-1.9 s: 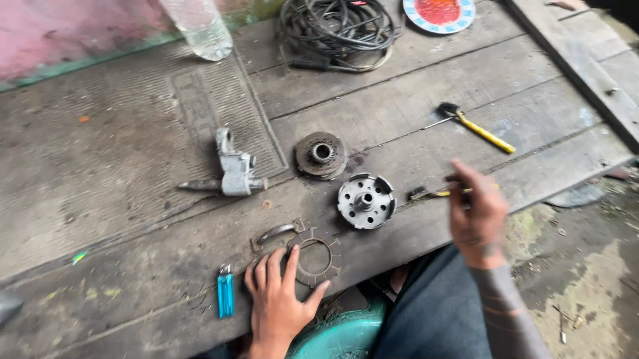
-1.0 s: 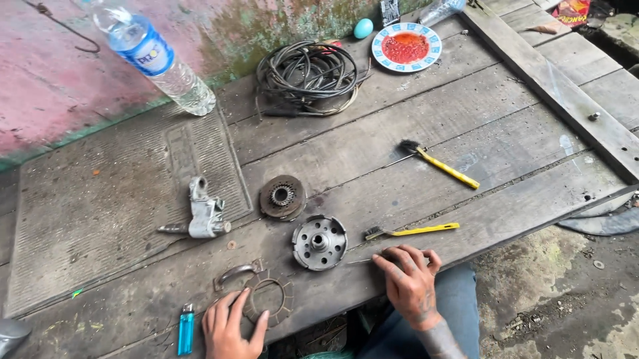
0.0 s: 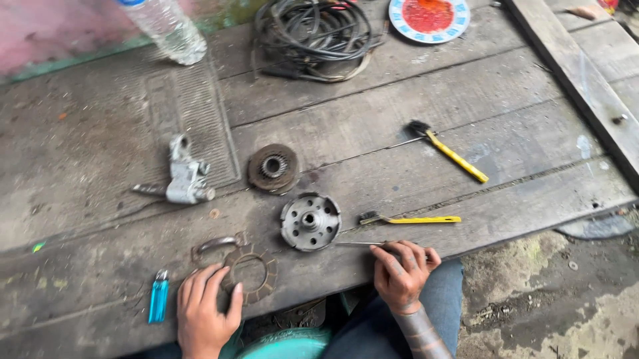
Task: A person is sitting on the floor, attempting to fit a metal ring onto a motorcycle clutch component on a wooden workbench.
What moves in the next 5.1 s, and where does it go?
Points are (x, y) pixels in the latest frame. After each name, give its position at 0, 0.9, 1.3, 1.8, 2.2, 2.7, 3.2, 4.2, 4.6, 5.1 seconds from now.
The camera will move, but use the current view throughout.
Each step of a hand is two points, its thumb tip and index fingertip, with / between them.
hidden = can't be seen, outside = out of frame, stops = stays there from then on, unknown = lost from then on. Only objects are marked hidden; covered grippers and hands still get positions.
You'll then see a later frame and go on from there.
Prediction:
thin metal pick rod: (359, 243) (371, 228) (317, 245) (238, 271) (246, 270) (247, 268) (242, 270) stops
left hand: (237, 284)/(227, 270) (240, 306)/(219, 273) (235, 305)/(222, 269) (228, 307)/(216, 267) stops
right hand: (384, 249)/(372, 249) (387, 238)/(391, 225) (284, 293)/(286, 284) (244, 288)/(242, 270) (251, 290)/(250, 273) (255, 289)/(252, 272) (249, 290)/(246, 273) stops

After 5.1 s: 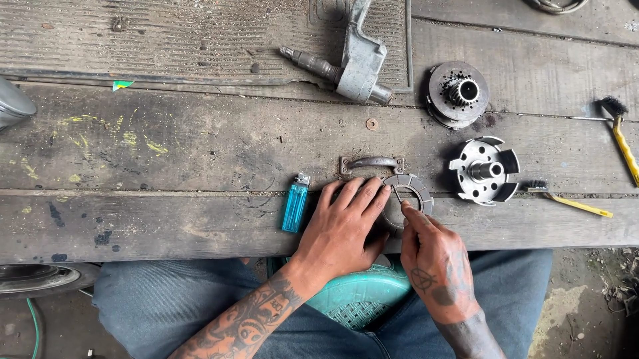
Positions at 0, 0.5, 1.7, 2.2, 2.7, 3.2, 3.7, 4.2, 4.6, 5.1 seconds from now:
tabbed metal clutch plate ring: (404, 202) (403, 202) (405, 200) (405, 200) (405, 201) (404, 203) (406, 209) (398, 211) (407, 215) (411, 205)
thin metal pick rod: (398, 196) (399, 197) (399, 198) (399, 197) (399, 194) (396, 192) (395, 185) (403, 198) (410, 209) (400, 197)
left hand: (383, 237)/(388, 188) (381, 237)/(388, 188) (387, 233)/(388, 186) (387, 234)/(389, 187) (381, 236)/(389, 188) (383, 238)/(388, 194) (386, 240)/(392, 203) (388, 246)/(390, 209) (390, 244)/(392, 201) (391, 237)/(395, 192)
right hand: (409, 223)/(401, 203) (409, 224)/(401, 205) (409, 228)/(404, 206) (410, 227)/(405, 205) (413, 228)/(404, 204) (412, 228)/(402, 205) (409, 219)/(402, 210) (403, 183)/(401, 173) (419, 231)/(412, 209) (414, 227)/(408, 203)

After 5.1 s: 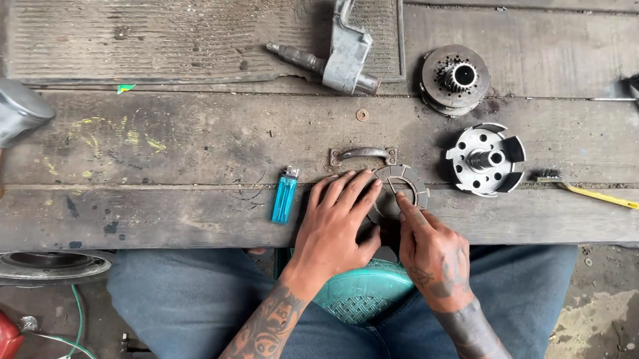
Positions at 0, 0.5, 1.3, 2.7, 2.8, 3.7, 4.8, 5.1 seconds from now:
left hand: (378, 228)/(381, 182) (380, 226)/(383, 180) (380, 226)/(384, 181) (375, 235)/(379, 191) (376, 236)/(380, 191) (379, 229)/(378, 187) (395, 229)/(375, 182) (400, 225)/(375, 182)
right hand: (407, 218)/(400, 194) (403, 218)/(396, 192) (401, 218)/(396, 191) (405, 208)/(401, 204) (404, 202)/(399, 200) (417, 216)/(414, 195) (408, 223)/(406, 199) (410, 224)/(402, 192)

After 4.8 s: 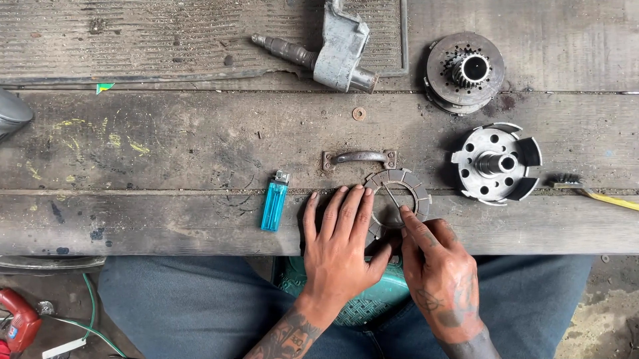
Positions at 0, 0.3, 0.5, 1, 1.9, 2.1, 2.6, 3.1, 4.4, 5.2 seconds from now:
thin metal pick rod: (392, 197) (391, 193) (391, 192) (384, 181) (384, 182) (385, 183) (387, 186) (388, 189) (387, 185) (390, 189)
left hand: (391, 241)/(370, 191) (396, 237)/(370, 191) (398, 236)/(371, 191) (390, 235)/(369, 191) (390, 240)/(367, 196) (391, 242)/(368, 196) (375, 233)/(367, 197) (388, 242)/(369, 195) (376, 243)/(371, 198) (390, 240)/(370, 192)
right hand: (406, 234)/(404, 208) (407, 235)/(400, 200) (410, 242)/(398, 195) (400, 238)/(392, 186) (409, 233)/(393, 186) (410, 232)/(393, 185) (408, 241)/(394, 194) (413, 235)/(393, 195) (404, 234)/(388, 190) (409, 232)/(398, 195)

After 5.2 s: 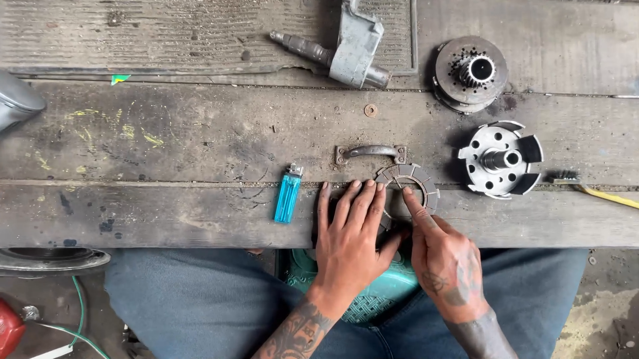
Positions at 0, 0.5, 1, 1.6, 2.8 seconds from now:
thin metal pick rod: (399, 184) (391, 170) (400, 183) (399, 185) hidden
left hand: (402, 233)/(383, 185) (386, 232)/(382, 185) (389, 231)/(383, 186) (402, 232)/(383, 186) (392, 242)/(379, 193)
right hand: (418, 226)/(408, 190) (409, 223)/(396, 176) (424, 237)/(407, 189) (428, 230)/(407, 190) (416, 210)/(392, 166)

